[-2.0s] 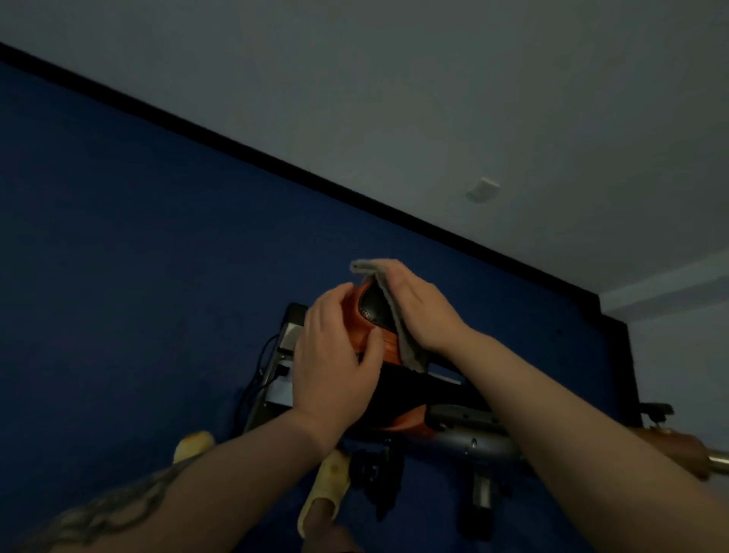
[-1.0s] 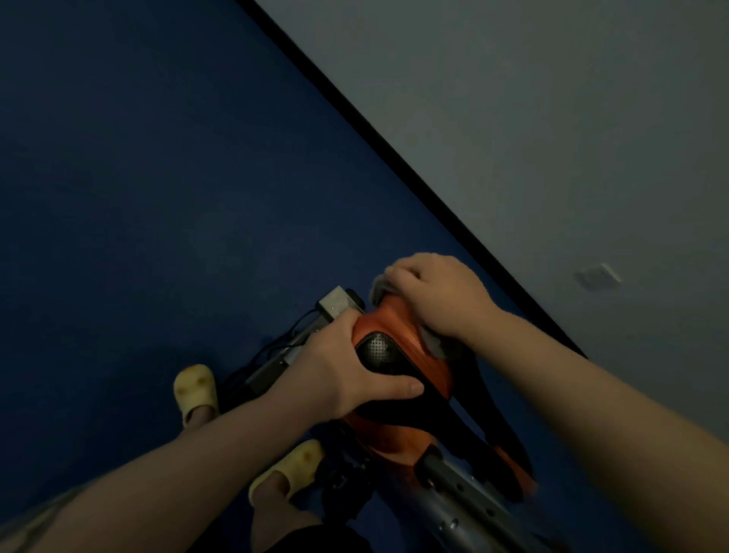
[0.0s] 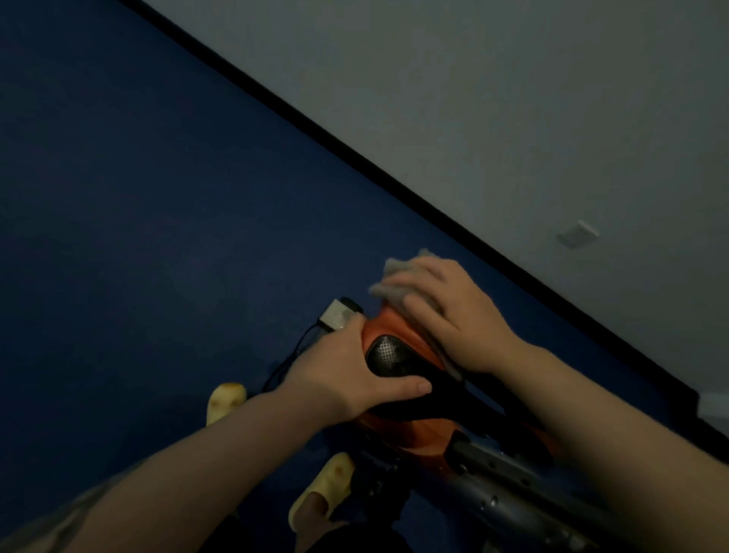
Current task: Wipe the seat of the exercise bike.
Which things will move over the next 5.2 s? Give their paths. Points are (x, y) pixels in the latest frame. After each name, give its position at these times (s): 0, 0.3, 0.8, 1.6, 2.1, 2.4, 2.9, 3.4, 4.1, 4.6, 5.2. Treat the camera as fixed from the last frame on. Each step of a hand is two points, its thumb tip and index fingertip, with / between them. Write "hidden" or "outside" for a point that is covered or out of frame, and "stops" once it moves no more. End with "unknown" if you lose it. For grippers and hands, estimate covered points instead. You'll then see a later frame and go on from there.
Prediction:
gray cleaning cloth: (410, 292) (424, 283) (463, 315) (496, 360) (492, 352) (508, 366) (531, 394) (503, 403) (464, 372) (454, 356) (340, 366)
left hand: (431, 388)/(387, 332) (422, 398)/(390, 330) (396, 326)/(405, 293) (456, 296)/(471, 296) (461, 301)/(462, 301) (470, 312)/(483, 316) (472, 312)/(476, 323) (470, 309)/(481, 319) (468, 310)/(483, 324) (470, 319)/(484, 338) (419, 270)/(455, 290)
right hand: (406, 291)/(381, 285) (419, 300)/(395, 277) (475, 314)/(470, 302) (469, 361)/(487, 334) (509, 348)/(487, 369) (533, 365)/(506, 398) (524, 381)/(576, 416) (484, 377)/(535, 430) (446, 364)/(494, 395) (439, 346)/(476, 368) (329, 356)/(354, 384)

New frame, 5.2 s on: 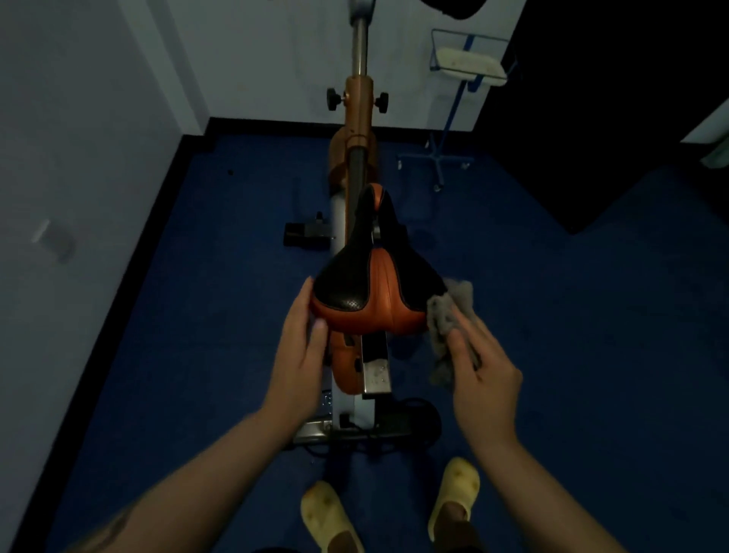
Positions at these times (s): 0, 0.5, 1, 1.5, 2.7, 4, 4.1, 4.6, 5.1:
gray cleaning cloth: (448, 324) (373, 381) (371, 377) (374, 388) (373, 390) (389, 275) (386, 272) (386, 249) (386, 281)
left hand: (321, 319)/(316, 282) (353, 371)/(367, 364) (348, 386)/(362, 355) (351, 396)/(365, 363) (351, 395)/(365, 361) (354, 254)/(360, 231) (352, 255)/(357, 230) (345, 253)/(354, 228) (345, 253)/(355, 229)
right hand: (451, 334)/(449, 307) (381, 412)/(372, 384) (375, 396)/(366, 363) (377, 411)/(379, 369) (375, 412)/(373, 367) (386, 278)/(387, 260) (388, 277)/(386, 249) (386, 249)/(385, 230) (388, 292)/(382, 268)

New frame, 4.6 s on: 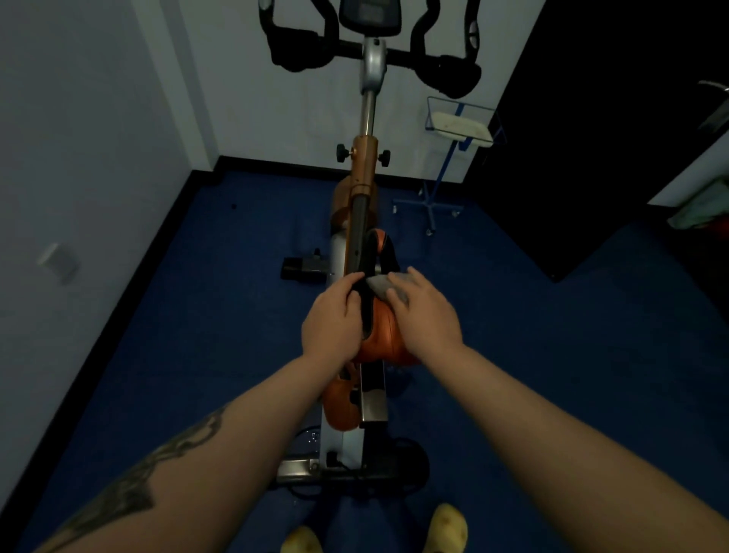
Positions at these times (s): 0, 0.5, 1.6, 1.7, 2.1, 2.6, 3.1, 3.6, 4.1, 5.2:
gray cleaning cloth: (388, 287) (389, 315) (402, 287) (398, 289) (395, 295) (398, 302) (404, 292) (398, 303) (359, 247) (379, 313)
left hand: (352, 289)/(361, 268) (352, 289)/(361, 268) (357, 277)/(358, 270) (354, 278)/(356, 272) (334, 287)/(337, 280) (332, 300)/(332, 289) (336, 299)/(335, 287) (336, 301)/(340, 287) (333, 304)/(335, 290) (428, 303)/(342, 352)
right hand: (389, 287)/(387, 270) (390, 325)/(385, 304) (399, 273)/(412, 289) (395, 277)/(410, 286) (385, 288)/(401, 281) (389, 297)/(398, 274) (393, 276)/(407, 277) (385, 296)/(401, 283) (353, 237)/(359, 240) (386, 317)/(352, 330)

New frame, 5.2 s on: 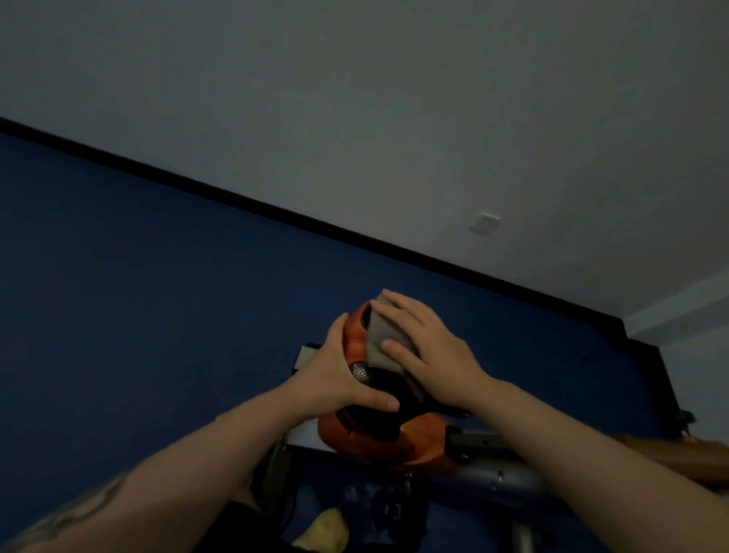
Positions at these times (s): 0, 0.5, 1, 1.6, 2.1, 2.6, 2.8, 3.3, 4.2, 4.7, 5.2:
gray cleaning cloth: (387, 336) (391, 328) (360, 309) (418, 331) (406, 325) (444, 351) (411, 356) (429, 371) (404, 367) (378, 359) (394, 417)
left hand: (396, 409)/(360, 313) (397, 398)/(367, 335) (400, 395)/(389, 358) (397, 402)/(387, 355) (376, 420)/(354, 301) (382, 324)/(406, 295) (432, 301)/(444, 317) (434, 323)/(418, 338) (427, 320)/(437, 332) stops
right hand: (380, 341)/(372, 302) (388, 323)/(378, 294) (341, 298)/(348, 306) (423, 323)/(421, 301) (413, 312)/(409, 307) (435, 335)/(445, 333) (395, 349)/(436, 342) (438, 363)/(486, 394) (402, 359)/(451, 394) (370, 349)/(422, 388) (408, 420)/(409, 417)

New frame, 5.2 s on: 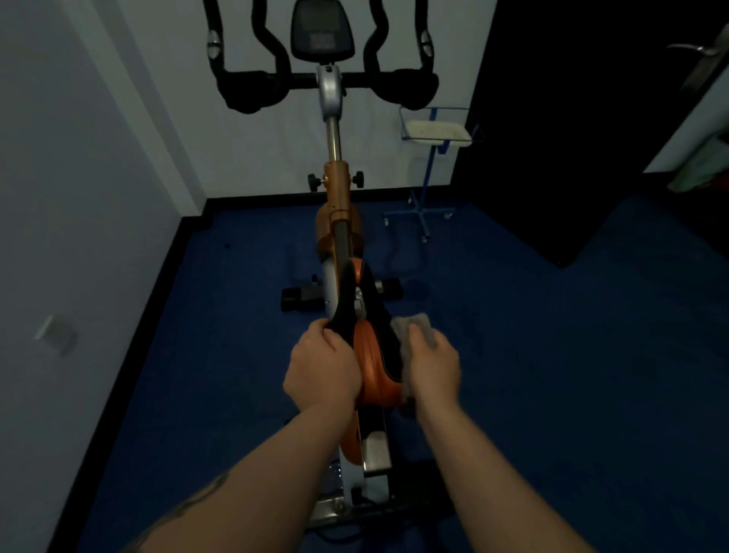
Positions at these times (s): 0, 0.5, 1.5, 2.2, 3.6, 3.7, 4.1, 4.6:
gray cleaning cloth: (411, 340) (375, 321) (379, 334) (381, 341) (367, 309) (379, 330) (372, 322) (362, 297)
right hand: (413, 325)/(404, 329) (372, 318)/(398, 296) (380, 329)/(396, 303) (377, 342)/(400, 311) (366, 306)/(380, 277) (376, 335)/(384, 295) (373, 324)/(384, 299) (359, 290)/(374, 285)

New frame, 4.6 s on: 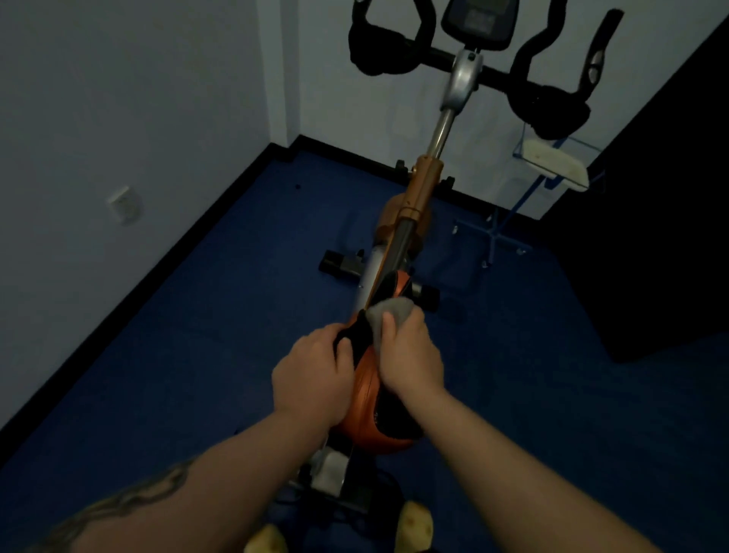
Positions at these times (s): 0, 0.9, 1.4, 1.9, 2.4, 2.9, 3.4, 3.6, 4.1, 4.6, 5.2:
gray cleaning cloth: (391, 316) (354, 317) (313, 397) (303, 391) (296, 379) (353, 337) (364, 288) (378, 296) (387, 298) (390, 340) (391, 375)
left hand: (342, 335)/(343, 323) (369, 365)/(278, 357) (424, 394)/(321, 388) (417, 393)/(337, 402) (424, 404)/(305, 399) (307, 356)/(297, 336) (321, 316)/(333, 334) (327, 318)/(337, 340) (332, 321)/(343, 335) (338, 335)/(345, 328) (347, 336)/(350, 339)
right hand: (390, 309)/(409, 308) (349, 305)/(355, 305) (299, 406)/(278, 387) (282, 408)/(279, 400) (271, 384)/(279, 380) (342, 340)/(343, 338) (361, 276)/(368, 287) (373, 290)/(389, 263) (384, 288)/(419, 275) (397, 334)/(414, 339) (393, 375)/(414, 352)

